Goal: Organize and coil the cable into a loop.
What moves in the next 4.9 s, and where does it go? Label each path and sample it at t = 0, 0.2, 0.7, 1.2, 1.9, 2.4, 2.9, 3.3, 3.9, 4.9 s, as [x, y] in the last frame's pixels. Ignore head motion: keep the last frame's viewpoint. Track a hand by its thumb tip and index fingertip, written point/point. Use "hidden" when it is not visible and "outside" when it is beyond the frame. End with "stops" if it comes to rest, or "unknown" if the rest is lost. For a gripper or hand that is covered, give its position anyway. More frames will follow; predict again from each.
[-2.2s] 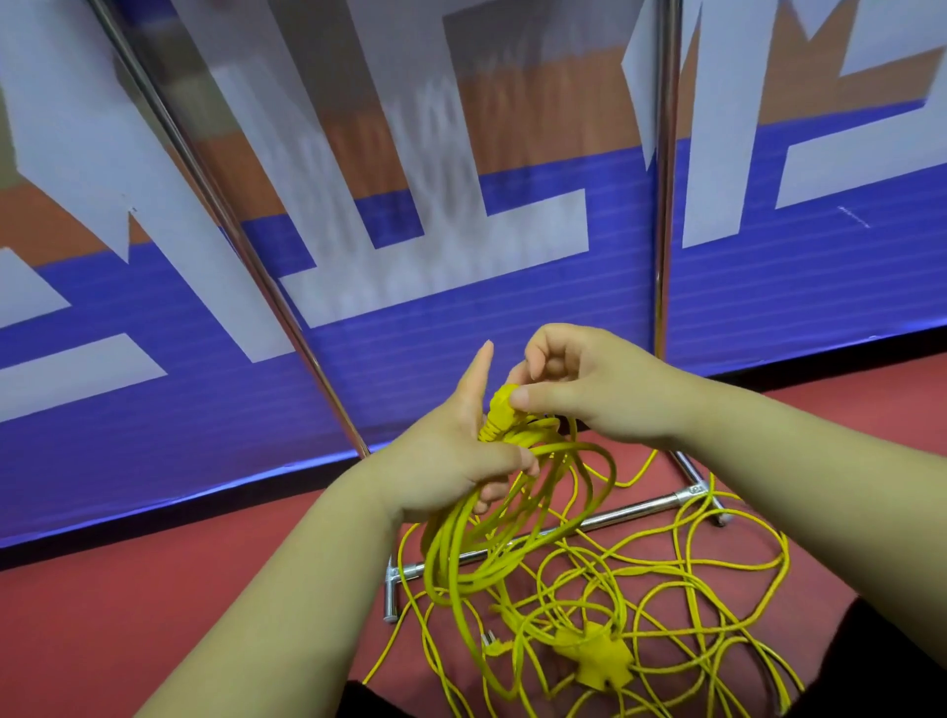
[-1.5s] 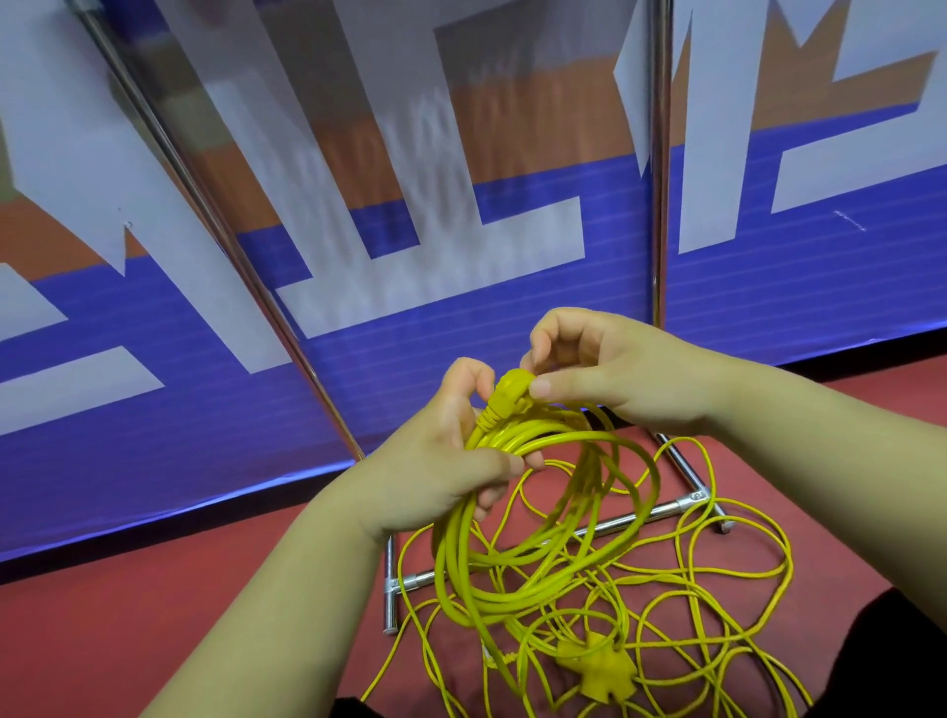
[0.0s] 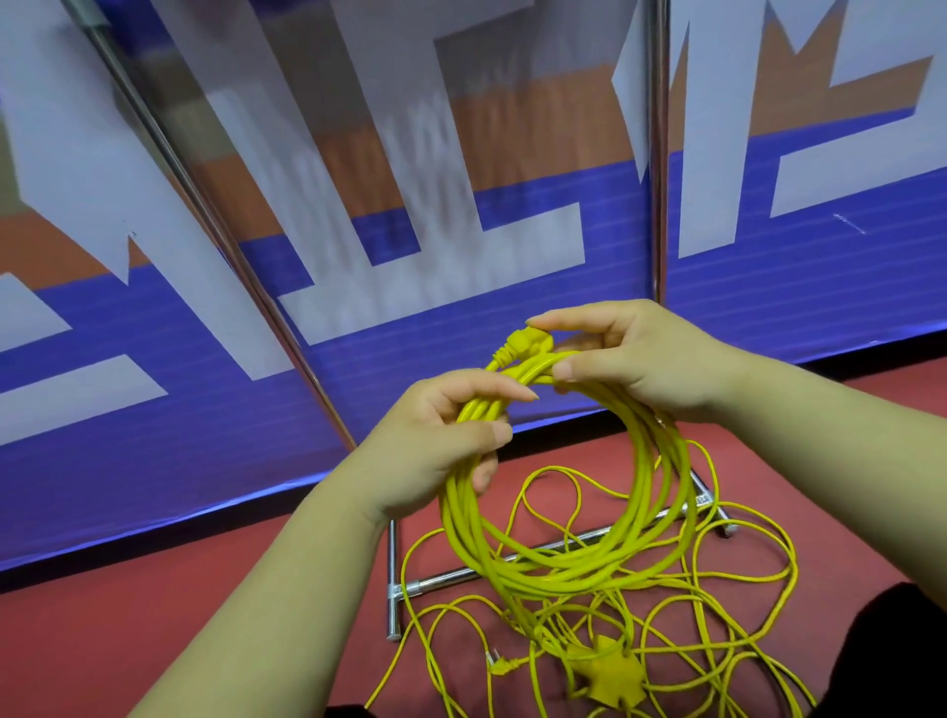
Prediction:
yellow extension cable: [540, 496] [531, 492] [414, 443] [365, 478] [456, 446] [356, 417] [178, 138] [422, 388] [445, 464] [414, 441]
left hand: [518, 436]/[537, 397] [505, 406]/[528, 393] [374, 349]/[371, 312] [402, 406]/[400, 395] [476, 416]/[475, 410] [353, 333]/[355, 329] outside [446, 218]/[443, 185] [488, 374]/[487, 342] [386, 348]/[400, 345]
right hand: [559, 371]/[532, 326] [542, 367]/[526, 323] [470, 546]/[490, 512] [507, 453]/[507, 451] [522, 422]/[529, 405] [545, 437]/[567, 419] unknown

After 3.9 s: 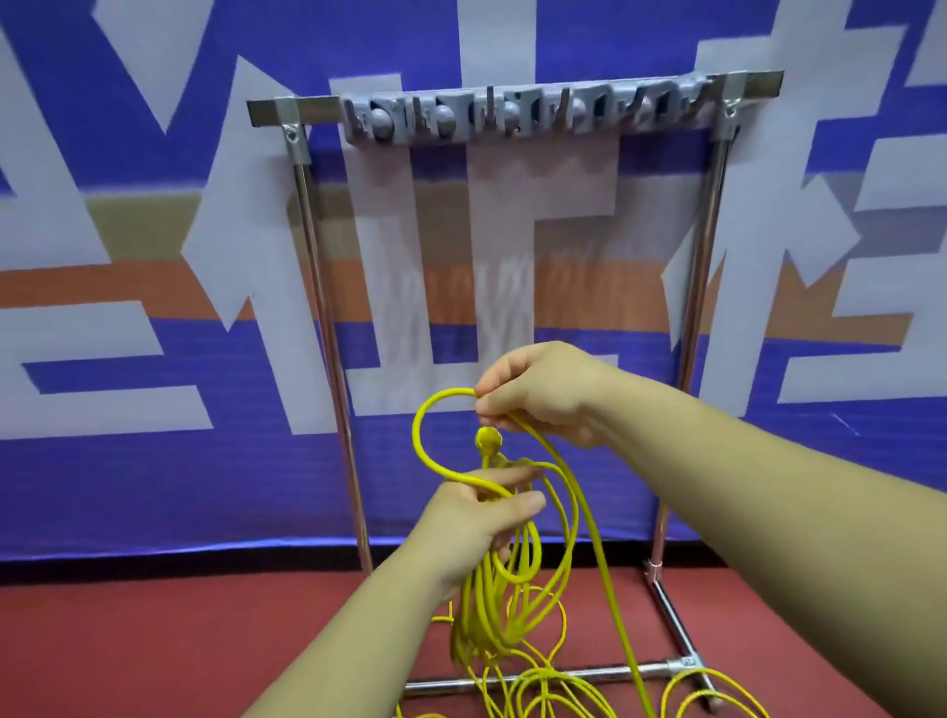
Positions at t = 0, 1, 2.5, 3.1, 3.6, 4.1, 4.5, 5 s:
yellow extension cable: [497, 570] [465, 540] [486, 613] [477, 590] [485, 573] [457, 555] [489, 599] [503, 602]
left hand: [544, 499]/[546, 471] [465, 456]/[471, 454] [506, 541]/[507, 481] [476, 497]/[460, 455] [480, 487]/[477, 437] [459, 477]/[443, 415] [506, 527]/[505, 464] [520, 565]/[539, 507]
right hand: [485, 413]/[482, 399] [492, 595]/[504, 577] [571, 524]/[561, 504] [527, 608]/[497, 576] [549, 538]/[571, 539] [558, 565]/[583, 547] [534, 547]/[530, 517] [576, 494]/[576, 490]

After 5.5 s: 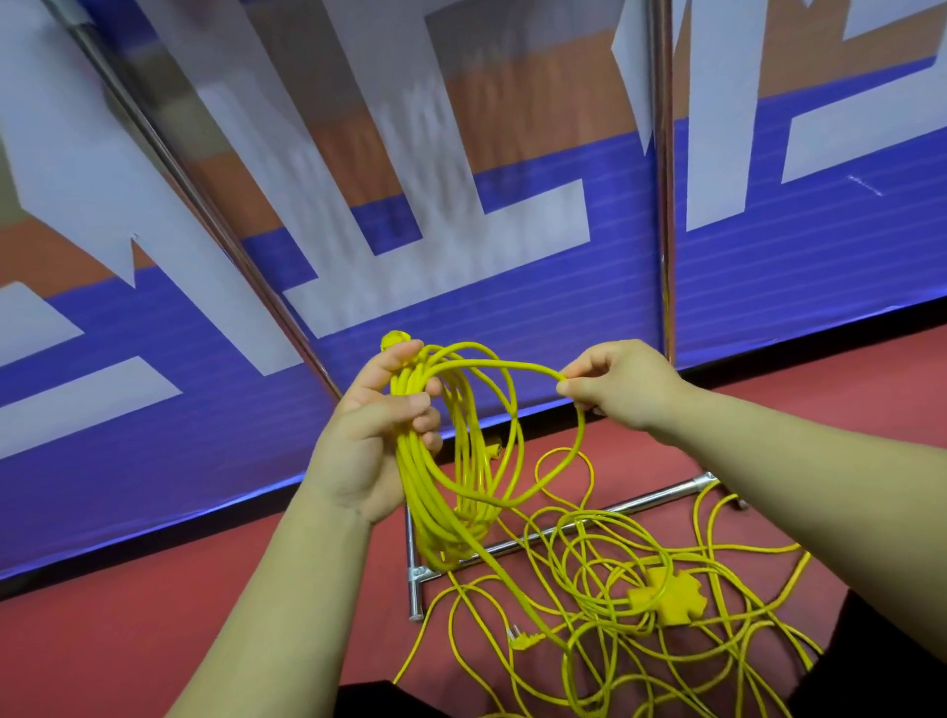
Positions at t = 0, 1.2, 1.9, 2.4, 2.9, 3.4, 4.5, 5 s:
yellow extension cable: [447, 474] [404, 467] [384, 480] [459, 515] [391, 466] [464, 499] [386, 460] [438, 496]
left hand: [445, 411]/[432, 346] [377, 379]/[362, 351] [394, 389]/[399, 375] [515, 426]/[511, 430] [369, 354]/[379, 358] [437, 386]/[455, 379] [330, 363]/[319, 337] [476, 408]/[476, 402]
right hand: [557, 389]/[562, 390] [475, 485]/[481, 476] [545, 417]/[552, 420] [518, 387]/[528, 382] [558, 417]/[561, 408] [567, 331]/[574, 336] [578, 501]/[585, 508] [566, 440]/[566, 444]

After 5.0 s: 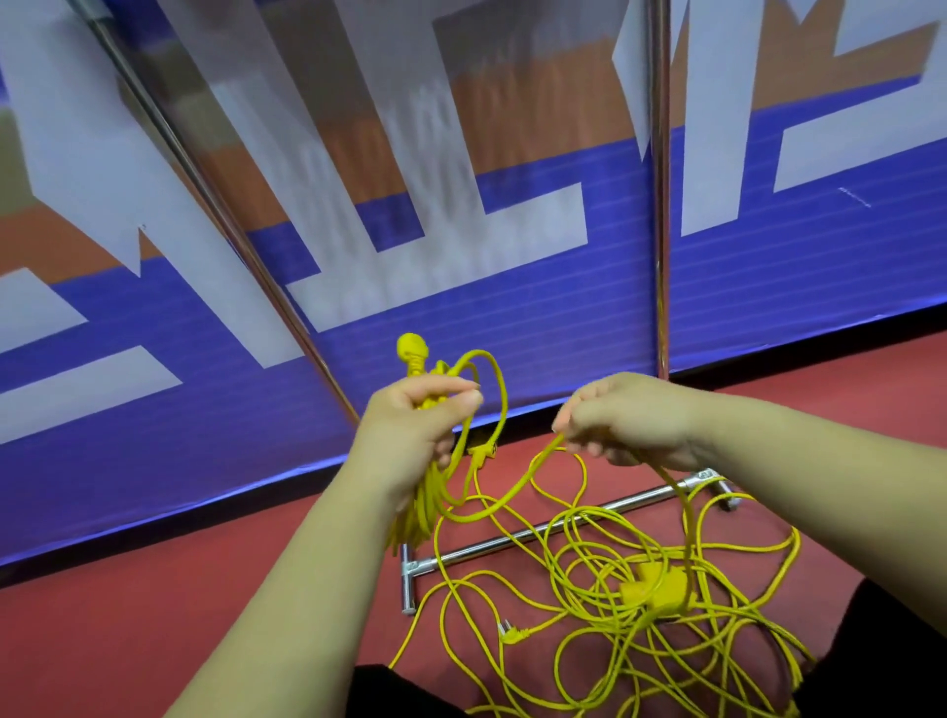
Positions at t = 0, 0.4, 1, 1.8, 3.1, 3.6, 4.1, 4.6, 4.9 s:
yellow extension cable: [435, 481] [491, 491] [368, 429] [446, 470] [487, 462] [414, 447] [403, 461] [449, 493] [460, 494]
left hand: [474, 398]/[474, 392] [536, 418]/[533, 400] [322, 334]/[327, 332] [426, 377]/[439, 355] [468, 368]/[461, 339] [369, 361]/[367, 335] [368, 371]/[368, 354] [473, 444]/[479, 438] [487, 431]/[494, 425]
right hand: [559, 431]/[559, 434] [561, 383]/[554, 377] [598, 421]/[600, 425] [572, 398]/[569, 400] [495, 444]/[521, 407] [527, 483]/[537, 452] [541, 415]/[541, 411] [574, 393]/[575, 399] [594, 408]/[602, 419]

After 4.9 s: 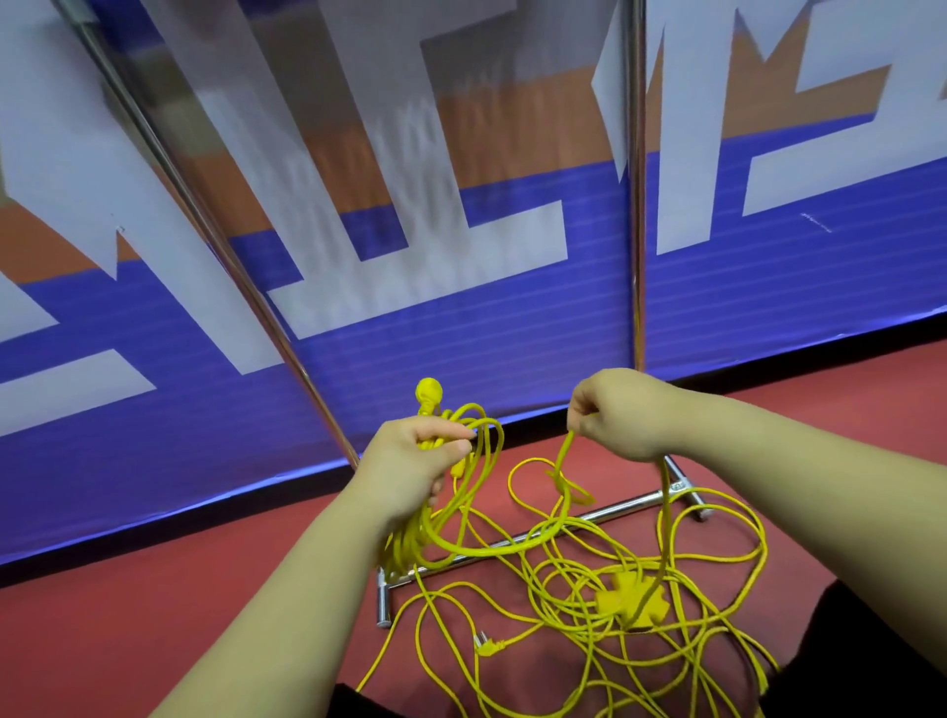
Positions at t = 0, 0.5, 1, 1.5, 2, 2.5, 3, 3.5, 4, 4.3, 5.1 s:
yellow extension cable: [436, 503] [475, 503] [470, 485] [483, 462] [453, 505] [370, 499] [364, 488] [398, 482] [361, 457] [408, 478] [343, 449]
left hand: [465, 440]/[472, 435] [516, 429]/[505, 427] [492, 395]/[477, 372] [475, 372]/[487, 369] [494, 433]/[492, 446] [399, 425]/[396, 437] [396, 413]/[388, 419] [413, 400]/[411, 392] [317, 373]/[324, 357] [404, 404]/[414, 388] [300, 367]/[311, 365]
right hand: [570, 419]/[577, 430] [561, 348]/[555, 347] [559, 358]/[542, 345] [560, 367]/[544, 359] [497, 437]/[492, 429] [623, 347]/[617, 360] [572, 398]/[575, 357] [488, 416]/[490, 427] [562, 407]/[573, 407] [522, 411]/[523, 428] [572, 415]/[577, 423]

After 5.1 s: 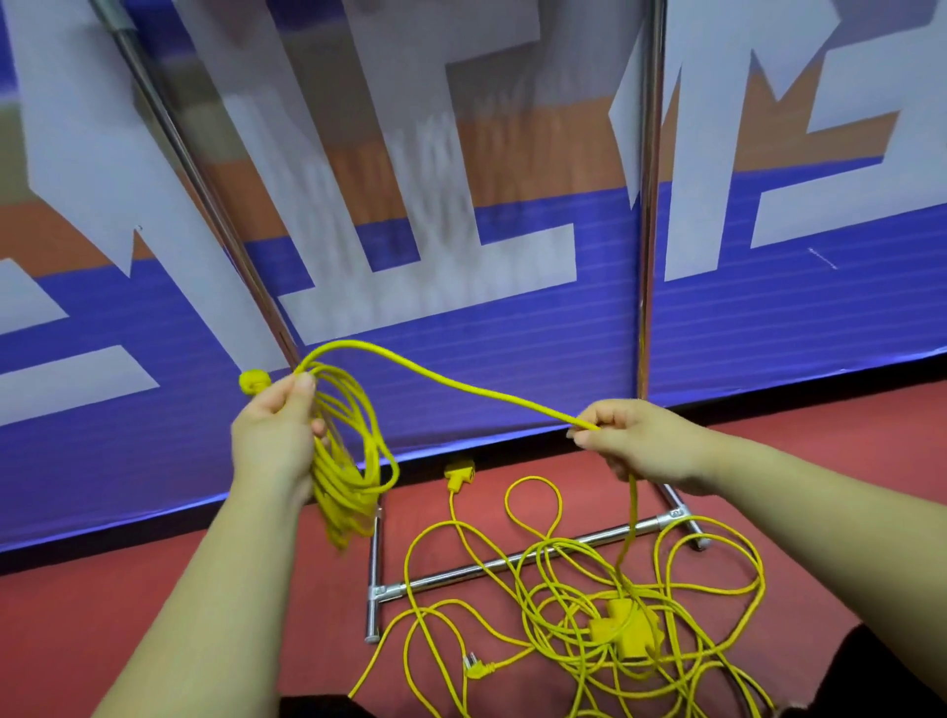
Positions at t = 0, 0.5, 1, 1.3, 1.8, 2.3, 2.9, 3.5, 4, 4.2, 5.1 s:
yellow extension cable: [346, 459] [366, 486] [441, 511] [466, 515] [477, 517] [453, 492] [387, 488] [464, 531] [447, 470] [425, 463] [457, 547]
left hand: [308, 374]/[319, 373] [340, 412]/[336, 386] [431, 431]/[441, 406] [464, 441]/[477, 405] [453, 415]/[458, 393] [421, 405]/[415, 377] [400, 407]/[407, 392] [513, 462]/[515, 449] [473, 397]/[476, 397] [426, 380]/[426, 374] [499, 467]/[500, 456]
right hand: [577, 437]/[582, 446] [602, 416]/[597, 428] [599, 406]/[583, 410] [606, 374]/[590, 369] [526, 433]/[510, 422] [497, 488]/[490, 472] [525, 447]/[527, 452] [515, 435]/[519, 438] [529, 430]/[541, 418] [526, 473]/[542, 456] [518, 402]/[519, 387]

